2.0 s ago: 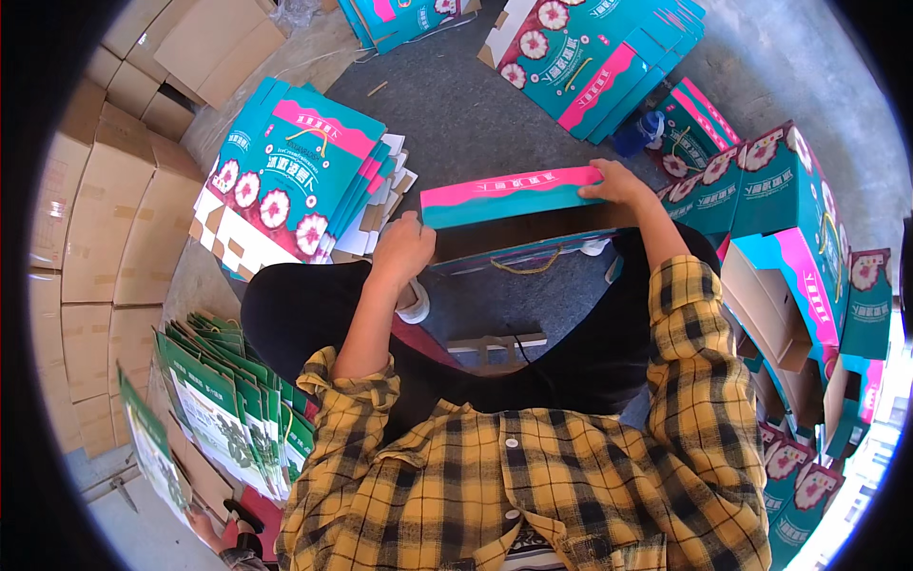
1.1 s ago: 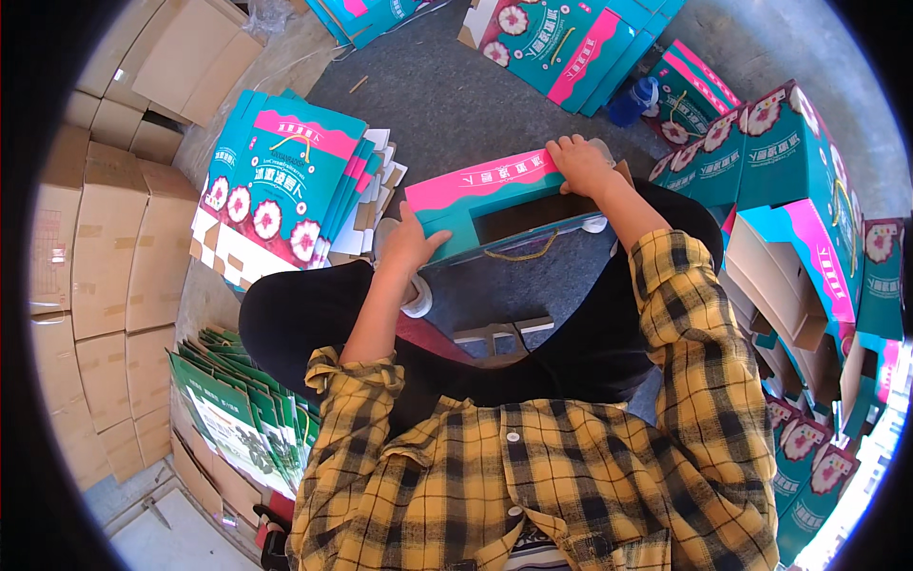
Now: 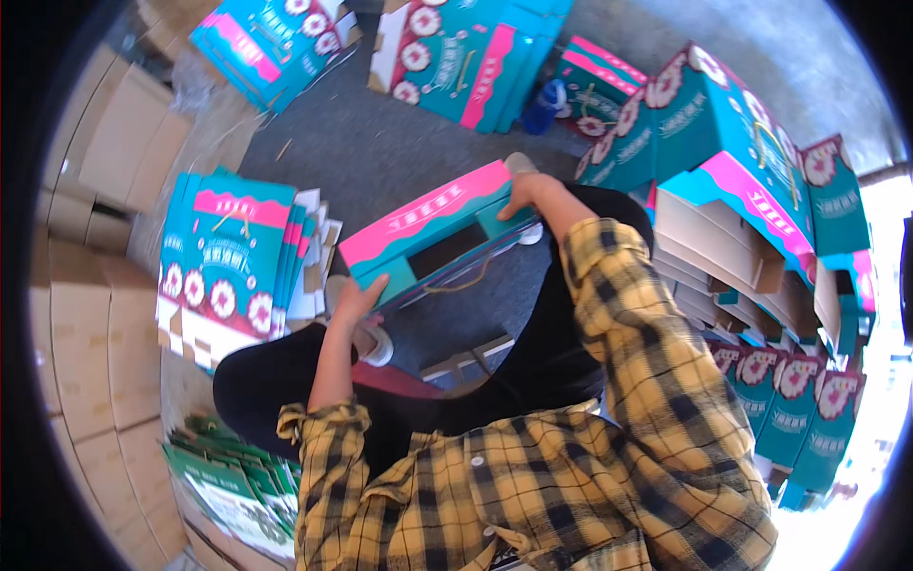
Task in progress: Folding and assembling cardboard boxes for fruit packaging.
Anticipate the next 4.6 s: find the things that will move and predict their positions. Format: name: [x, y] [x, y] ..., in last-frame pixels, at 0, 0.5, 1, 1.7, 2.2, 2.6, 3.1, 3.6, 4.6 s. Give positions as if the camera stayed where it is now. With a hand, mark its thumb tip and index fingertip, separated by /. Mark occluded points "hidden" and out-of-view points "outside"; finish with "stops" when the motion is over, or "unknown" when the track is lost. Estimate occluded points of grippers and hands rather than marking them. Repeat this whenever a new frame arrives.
teal and pink fruit box: [435, 240] [425, 165] [739, 110] [786, 157] [785, 155] [785, 155] [785, 155] [808, 152] [801, 203]
teal and pink fruit box: [730, 154] [730, 154] [730, 154] [730, 154] [730, 154] [730, 154] [730, 154] [744, 171] [761, 203]
teal and pink fruit box: [635, 143] [635, 143] [635, 143] [635, 143] [635, 143] [635, 143] [635, 143] [692, 174] [722, 207]
teal and pink fruit box: [602, 160] [602, 160] [602, 160] [602, 160] [602, 160] [602, 160] [602, 160] [656, 190] [690, 216]
teal and pink fruit box: [583, 168] [583, 168] [583, 168] [583, 168] [583, 168] [583, 168] [600, 189] [626, 207] [659, 229]
left hand: [388, 276]/[376, 262] [339, 215]/[316, 202] [672, 93]/[625, 17] [732, 126]/[706, 67] [586, 147]/[581, 105] [556, 226]/[545, 202] [591, 249]/[584, 214] [623, 226]/[619, 200] [653, 225]/[645, 208]
right hand: [502, 218]/[525, 193] [499, 141]/[530, 106] [818, 207]/[841, 216] [835, 273]/[852, 272] [542, 283]/[548, 261] [535, 180]/[542, 173] [595, 218]/[599, 207] [623, 222]/[625, 216] [658, 238]/[658, 236]

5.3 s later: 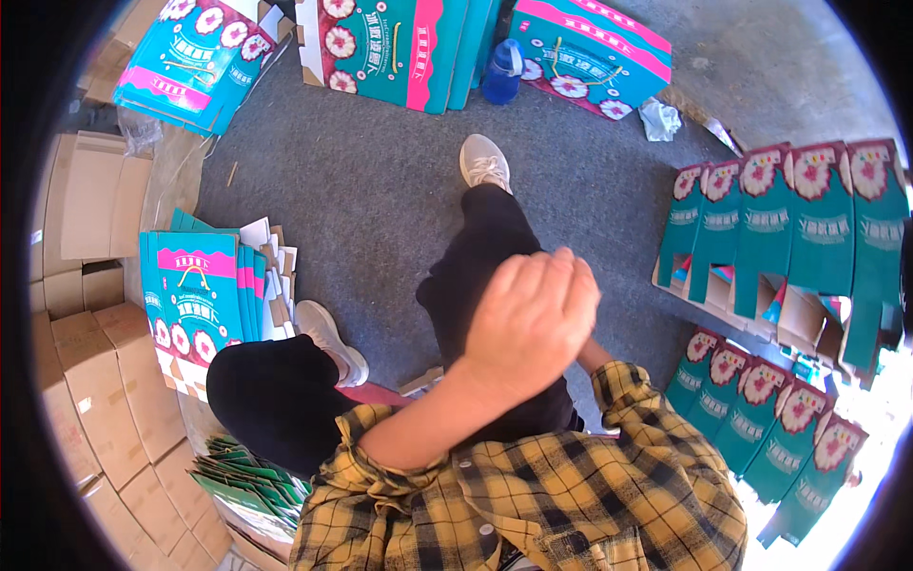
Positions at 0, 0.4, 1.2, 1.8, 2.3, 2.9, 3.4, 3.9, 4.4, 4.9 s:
teal and pink fruit box: [194, 307] [194, 307] [194, 307] [170, 336] [87, 300] [237, 241] [318, 245] [304, 195] [289, 239] [312, 285]
left hand: [586, 290]/[580, 262] [542, 321]/[538, 299] [258, 359]/[265, 352] [187, 364]/[193, 351] [142, 371]/[138, 349] [236, 350]/[232, 319] [275, 368]/[263, 331] [213, 319]/[191, 294] [302, 303]/[228, 247] [286, 316]/[267, 283]
right hand: [533, 317]/[532, 302] [560, 318]/[560, 302] [403, 319]/[373, 310] [418, 316]/[396, 302] [491, 292]/[491, 254] [413, 160]/[405, 127] [366, 113]/[368, 82] [271, 171]/[300, 155] [241, 276]/[255, 266] [283, 287]/[350, 266]

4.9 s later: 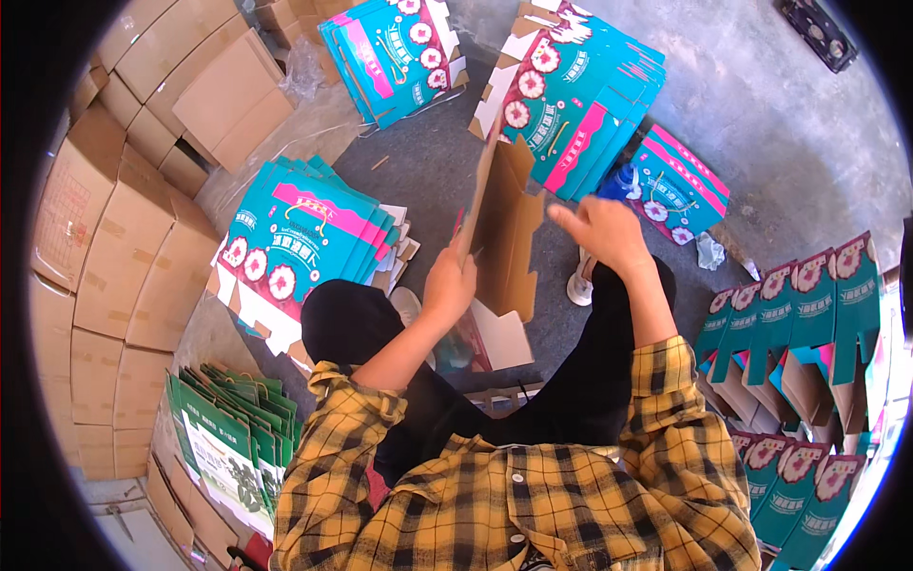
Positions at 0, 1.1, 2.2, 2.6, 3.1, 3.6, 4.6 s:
teal and pink fruit box: [492, 250] [547, 237] [555, 254] [555, 251] [556, 252] [504, 246] [502, 247]
left hand: [469, 256]/[464, 228] [512, 316]/[532, 264] [538, 322]/[543, 286] [535, 345]/[537, 302] [590, 343]/[584, 300] [489, 313]/[484, 293] [497, 294]/[482, 265]
right hand: [542, 212]/[574, 228] [581, 197]/[583, 202] [587, 168]/[595, 141] [588, 180]/[576, 166] [580, 189]/[580, 175] [593, 214]/[588, 217] [550, 253]/[538, 229]

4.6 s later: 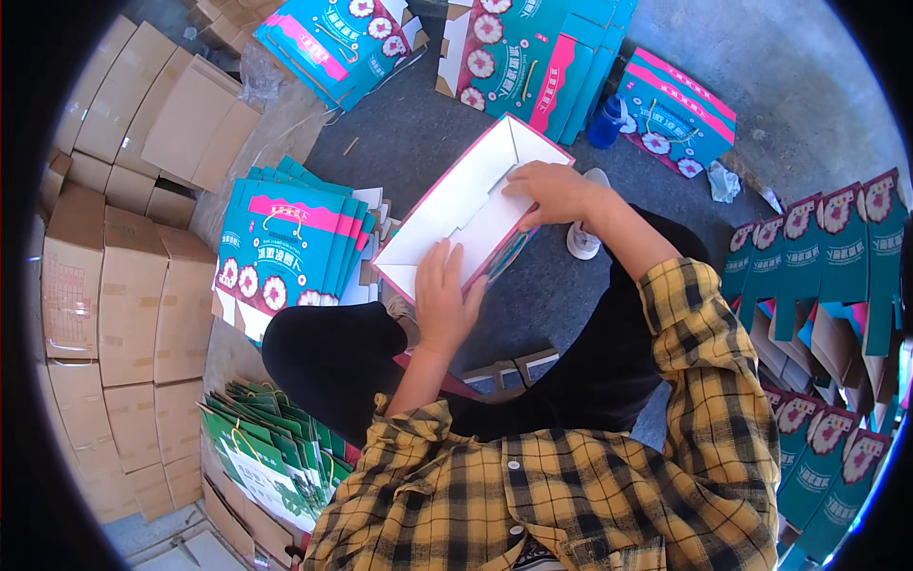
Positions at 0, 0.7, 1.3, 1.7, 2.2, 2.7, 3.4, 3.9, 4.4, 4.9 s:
teal and pink fruit box: [474, 217] [499, 264] [459, 184] [489, 233] [490, 245] [474, 257] [477, 256] [480, 249] stops
left hand: [472, 275]/[449, 245] [401, 277]/[420, 277] [367, 270]/[381, 253] [420, 282]/[413, 273] [434, 280]/[433, 293] [444, 311]/[435, 316] [450, 306]/[435, 304] [456, 308]/[427, 301] [443, 315]/[428, 310] [434, 314]/[427, 299]
right hand: [529, 216]/[511, 190] [544, 145]/[544, 173] [576, 120]/[560, 135] [565, 143]/[563, 154] [538, 206]/[547, 189] [505, 198]/[508, 173] [520, 204]/[526, 203] [492, 149]/[528, 175] [508, 173]/[534, 167] [529, 200]/[525, 169]

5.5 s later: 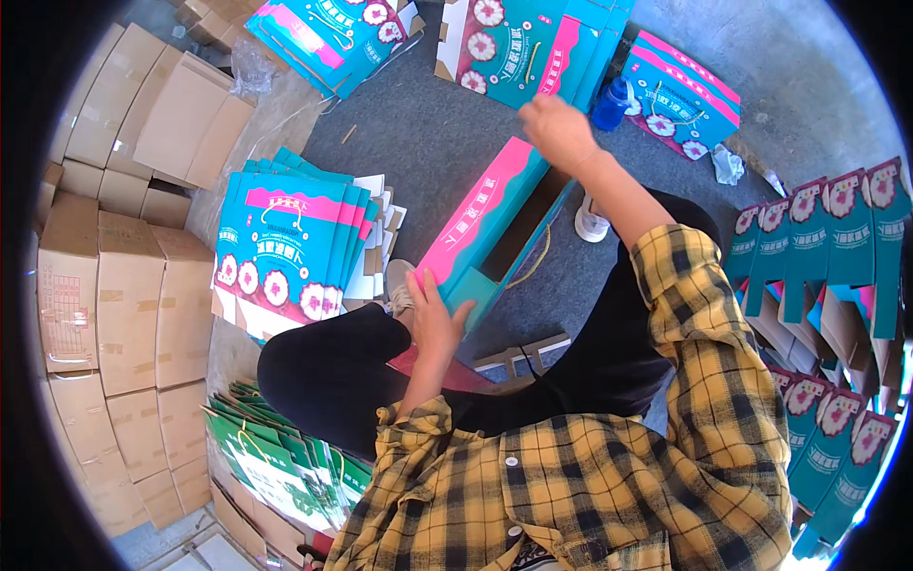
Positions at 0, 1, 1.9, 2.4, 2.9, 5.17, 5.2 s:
teal and pink fruit box: [492, 236] [502, 233] [540, 216] [789, 131] [729, 231] [704, 366] [706, 368]
left hand: [469, 300]/[424, 266] [467, 295]/[407, 269] [445, 277]/[434, 271] [658, 151]/[625, 89] [683, 245]/[669, 205] [638, 355]/[633, 329] [639, 355]/[634, 329]
right hand: [531, 139]/[532, 127] [561, 220]/[568, 195] [541, 189]/[557, 165] [808, 187]/[799, 173] [741, 308]/[726, 307] [637, 367]/[665, 342] [637, 373]/[662, 345]

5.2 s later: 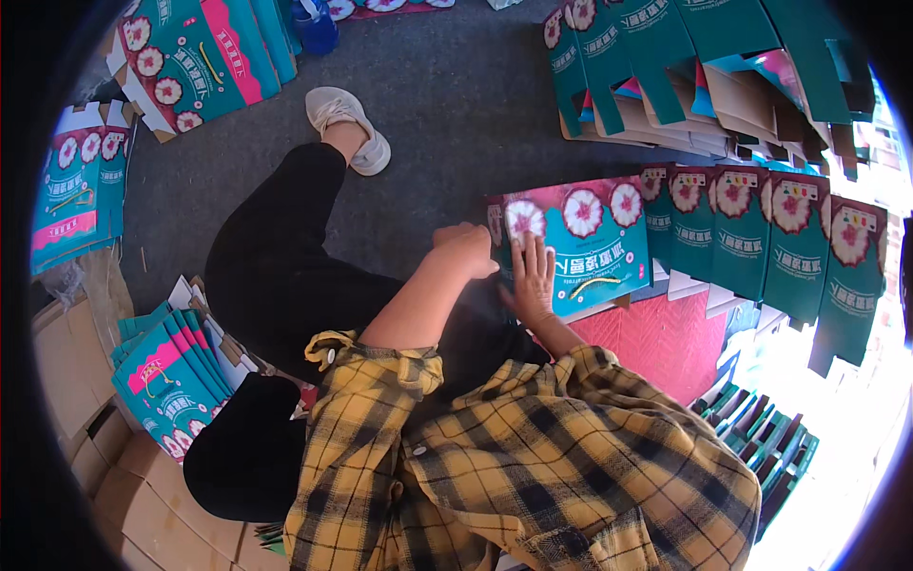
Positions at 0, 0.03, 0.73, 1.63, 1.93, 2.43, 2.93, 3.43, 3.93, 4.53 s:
teal and pink fruit box: [571, 246] [575, 245] [615, 236] [620, 219] [614, 232] [646, 222] [646, 222] [659, 216] [657, 212] [619, 252]
left hand: [493, 265]/[473, 238] [494, 265]/[473, 238] [477, 291]/[463, 246] [392, 340]/[382, 303] [203, 438]/[170, 426] [254, 380]/[198, 379] [225, 407]/[188, 403] unknown
right hand: [510, 264]/[522, 223] [516, 269]/[522, 227] [557, 228]/[573, 191] [590, 211]/[603, 175] [568, 197]/[572, 171] [435, 263]/[433, 266] [631, 233]/[633, 233] [650, 239]/[630, 255] [651, 230]/[632, 230] [623, 293]/[607, 285]

